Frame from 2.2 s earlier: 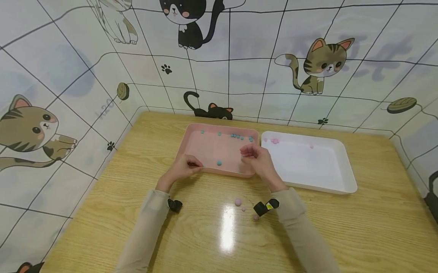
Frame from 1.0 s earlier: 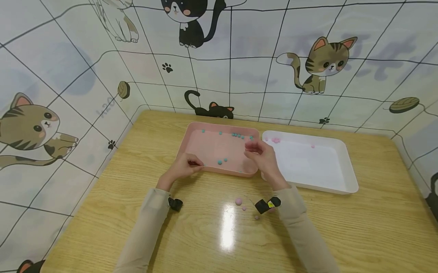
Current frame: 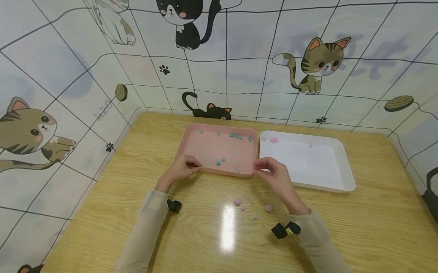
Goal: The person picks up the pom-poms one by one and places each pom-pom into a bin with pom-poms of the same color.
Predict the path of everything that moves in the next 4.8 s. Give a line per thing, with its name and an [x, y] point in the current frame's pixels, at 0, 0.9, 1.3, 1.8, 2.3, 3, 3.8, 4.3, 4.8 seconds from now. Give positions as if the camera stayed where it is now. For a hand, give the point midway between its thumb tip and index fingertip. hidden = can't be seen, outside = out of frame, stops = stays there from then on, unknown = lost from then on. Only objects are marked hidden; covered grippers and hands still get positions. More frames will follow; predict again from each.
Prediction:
large pink pom-pom: [237, 202] [237, 202] [237, 202] [237, 202] [237, 202] [238, 201] [244, 198] [262, 178] [276, 164]
left hand: [204, 170] [206, 169] [211, 167] [225, 176] [240, 194] [246, 200] [251, 200] [268, 179] [282, 163]
right hand: [257, 168] [279, 177] [297, 177] [322, 179] [331, 182] [332, 189] stops

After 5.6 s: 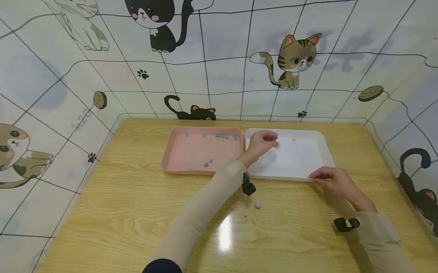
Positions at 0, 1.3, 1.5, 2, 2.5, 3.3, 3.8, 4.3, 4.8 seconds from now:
large pink pom-pom: [277, 146] [306, 176] stops
small pink pom-pom: [233, 207] [233, 207] [233, 207] [233, 206] [233, 206] [252, 177] hidden hidden hidden
left hand: [282, 140] [246, 185] [242, 194] [239, 206] [238, 206] [256, 177] [269, 154] [276, 142] [279, 137]

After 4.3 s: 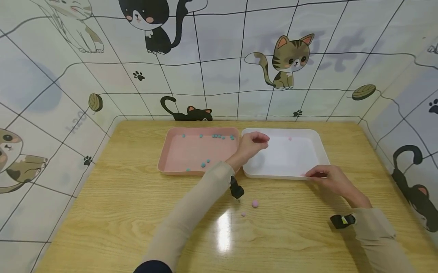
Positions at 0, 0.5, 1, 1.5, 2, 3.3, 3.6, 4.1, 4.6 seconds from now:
large pink pom-pom: [255, 204] [255, 204] [255, 204] [255, 204] [255, 204] [258, 200] [260, 192] [265, 166] [268, 164]
left hand: [272, 142] [275, 137] [273, 144] [271, 159] [266, 189] [263, 200] [267, 192] [270, 165] [270, 149]

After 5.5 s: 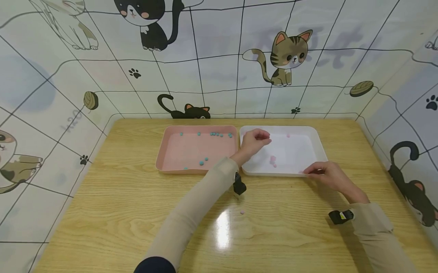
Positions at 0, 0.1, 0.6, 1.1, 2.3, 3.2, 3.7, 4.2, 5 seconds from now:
large pink pom-pom: [272, 159] [278, 168] stops
small pink pom-pom: [242, 212] [242, 212] [242, 212] [242, 212] [242, 212] [242, 212] [243, 209] [245, 204] [261, 169]
left hand: [273, 138] [272, 138] [272, 145] [271, 156] [252, 187] [249, 209] [247, 209] [248, 203] [264, 170]

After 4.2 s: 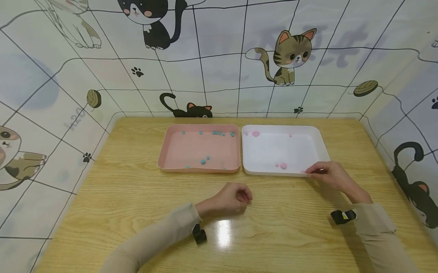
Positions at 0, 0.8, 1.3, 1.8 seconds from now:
small pink pom-pom: [247, 203] [263, 168] [270, 153] [272, 144]
left hand: [250, 203] [266, 170] [274, 151] [275, 143]

